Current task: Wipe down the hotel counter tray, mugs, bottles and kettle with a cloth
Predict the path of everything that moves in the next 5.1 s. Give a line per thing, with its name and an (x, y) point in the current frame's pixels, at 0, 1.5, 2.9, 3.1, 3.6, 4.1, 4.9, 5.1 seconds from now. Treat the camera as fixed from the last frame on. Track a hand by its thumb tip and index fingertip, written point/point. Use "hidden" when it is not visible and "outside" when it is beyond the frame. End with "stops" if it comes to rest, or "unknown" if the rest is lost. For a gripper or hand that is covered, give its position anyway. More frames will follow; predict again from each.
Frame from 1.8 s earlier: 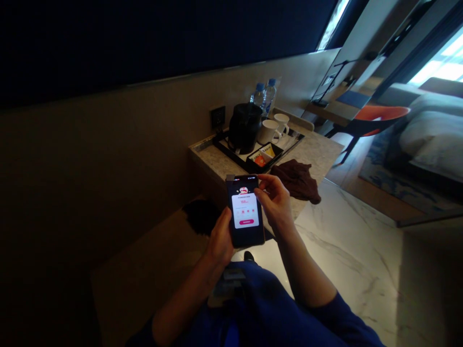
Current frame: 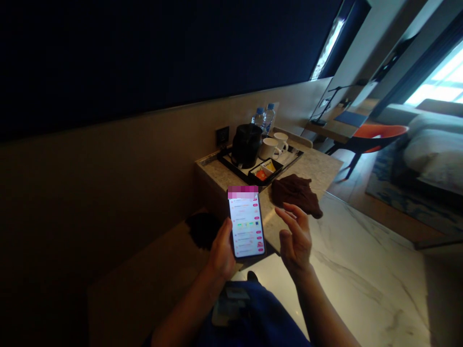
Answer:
right hand: (282, 229)/(277, 210) (270, 245)/(263, 224) (263, 283)/(249, 262) (260, 282)/(247, 261) (260, 267)/(248, 246) (278, 260)/(261, 236) (273, 268)/(257, 247) (272, 269)/(256, 247)

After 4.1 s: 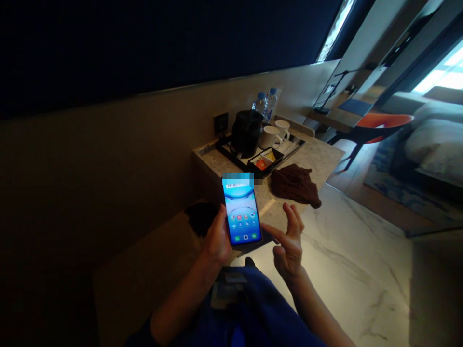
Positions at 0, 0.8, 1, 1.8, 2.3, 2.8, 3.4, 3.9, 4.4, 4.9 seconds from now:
right hand: (276, 248)/(259, 225) (270, 256)/(254, 235) (269, 256)/(254, 235) (267, 257)/(252, 236) (264, 257)/(250, 237) (266, 258)/(251, 238) (267, 259)/(252, 238) (267, 257)/(253, 235) (249, 227)/(246, 200) (244, 223)/(244, 197)

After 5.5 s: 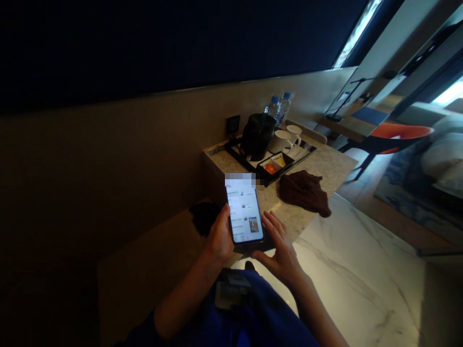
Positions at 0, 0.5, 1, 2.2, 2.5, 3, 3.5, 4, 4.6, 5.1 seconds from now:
right hand: (250, 254)/(263, 216) (247, 251)/(258, 214) (247, 250)/(258, 215) (247, 240)/(256, 200) (238, 233)/(246, 195) (237, 232)/(245, 195) (228, 224)/(234, 190) (261, 206)/(253, 185) (260, 233)/(249, 211) (258, 235)/(249, 212)

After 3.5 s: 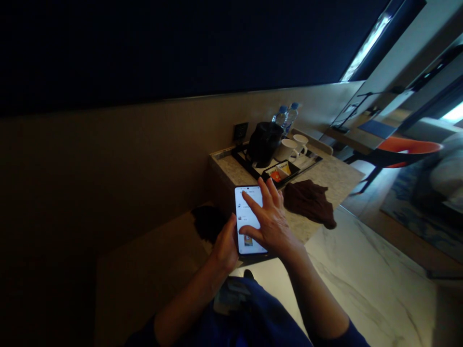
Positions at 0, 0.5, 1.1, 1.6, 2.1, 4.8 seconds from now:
black smartphone: (250, 221) (246, 218) (247, 216) (246, 217) (248, 219) (240, 196)
left hand: (234, 215)/(248, 213) (229, 215)/(243, 211) (230, 213)/(246, 211) (228, 214)/(245, 212) (230, 214)/(245, 213) (223, 195)/(235, 190)
right hand: (235, 228)/(242, 195) (268, 212)/(260, 191) (266, 239)/(255, 217) (264, 242)/(255, 218) (282, 221)/(282, 201) (309, 211)/(305, 203)

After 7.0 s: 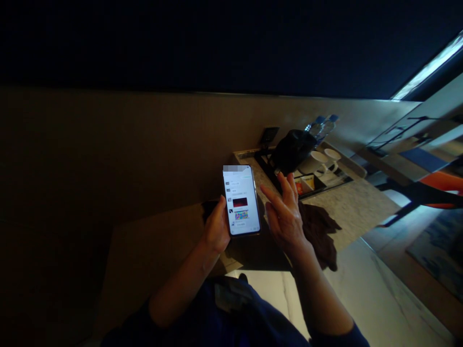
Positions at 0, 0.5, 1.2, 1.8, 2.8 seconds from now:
black smartphone: (241, 200) (247, 208) (246, 207) (248, 207) (248, 215)
left hand: (223, 196)/(240, 194) (230, 203)/(246, 200) (228, 204)/(246, 203) (231, 201)/(247, 200) (231, 208)/(246, 208)
right hand: (270, 204)/(258, 189) (258, 207)/(252, 188) (266, 211)/(272, 184) (254, 244)/(265, 205) (268, 230)/(264, 212)

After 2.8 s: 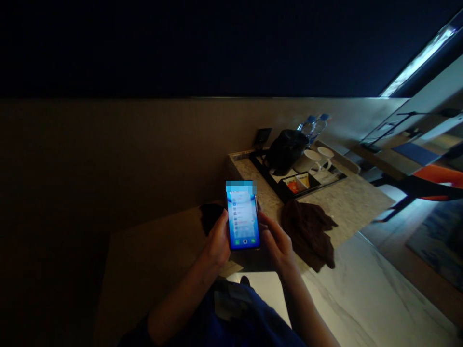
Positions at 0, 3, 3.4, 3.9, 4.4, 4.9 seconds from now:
brown cleaning cloth: (310, 230) (315, 211) (345, 206) (383, 193) (372, 193) (381, 179)
left hand: (226, 210)/(240, 209) (223, 197)/(222, 199) (272, 204)/(253, 196) (276, 208)/(252, 201) unknown
right hand: (262, 230)/(258, 213) (319, 226)/(316, 210) (319, 227)/(314, 206) (366, 202)/(359, 193) (355, 207)/(349, 198) (370, 186)/(365, 182)

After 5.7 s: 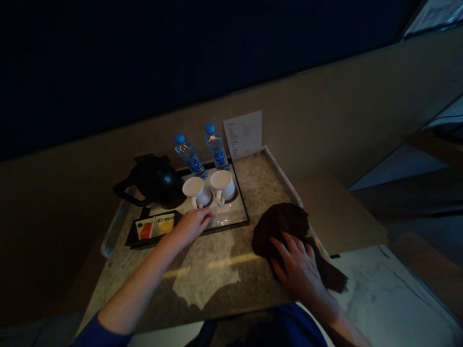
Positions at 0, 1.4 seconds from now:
brown cleaning cloth: (288, 237) (267, 233)
clear plastic-wrapped utensil: (222, 221) (158, 249)
clear plastic-wrapped utensil: (226, 214) (207, 209)
left hand: (211, 219)/(212, 221) (161, 250)/(160, 247)
right hand: (278, 255)/(272, 239) (228, 219)/(232, 221)

